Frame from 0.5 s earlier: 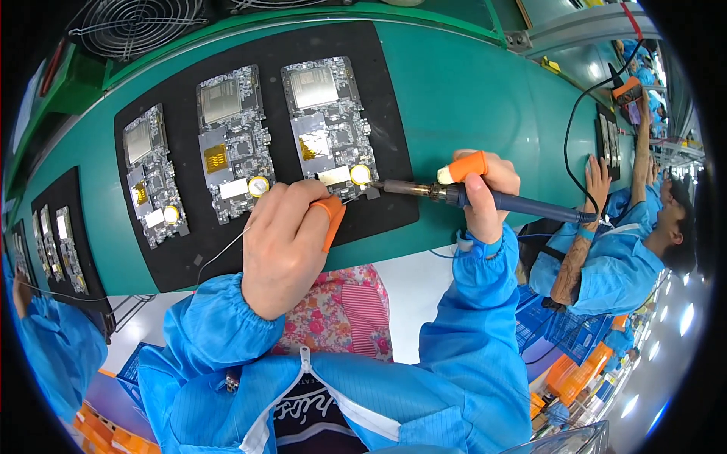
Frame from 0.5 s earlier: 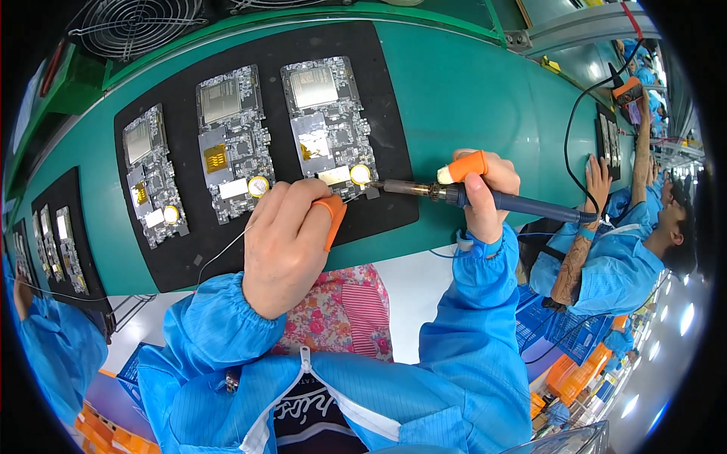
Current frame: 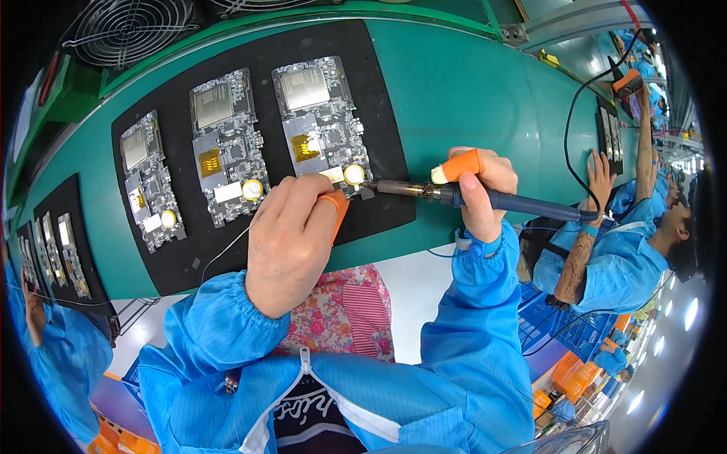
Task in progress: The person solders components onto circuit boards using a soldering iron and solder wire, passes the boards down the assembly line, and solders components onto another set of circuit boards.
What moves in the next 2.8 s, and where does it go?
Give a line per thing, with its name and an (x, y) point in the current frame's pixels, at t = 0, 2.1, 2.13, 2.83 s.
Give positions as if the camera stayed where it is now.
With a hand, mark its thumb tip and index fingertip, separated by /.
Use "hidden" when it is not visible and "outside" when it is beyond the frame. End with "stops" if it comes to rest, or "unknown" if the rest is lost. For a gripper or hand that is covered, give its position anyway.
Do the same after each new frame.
soldering iron with blue handle: (477, 197) (477, 203) (479, 203) (520, 206)
thin solder wire: (231, 245) (194, 242) (173, 252) hidden
black tray with three circuit boards: (261, 153) (261, 153) (261, 153) (313, 130)
left hand: (329, 209)/(327, 202) (283, 219)/(281, 199) (254, 220)/(248, 200) (205, 241)/(178, 198)
right hand: (460, 179)/(447, 168) (464, 186)/(450, 174) (468, 187)/(453, 174) (524, 187)/(503, 177)

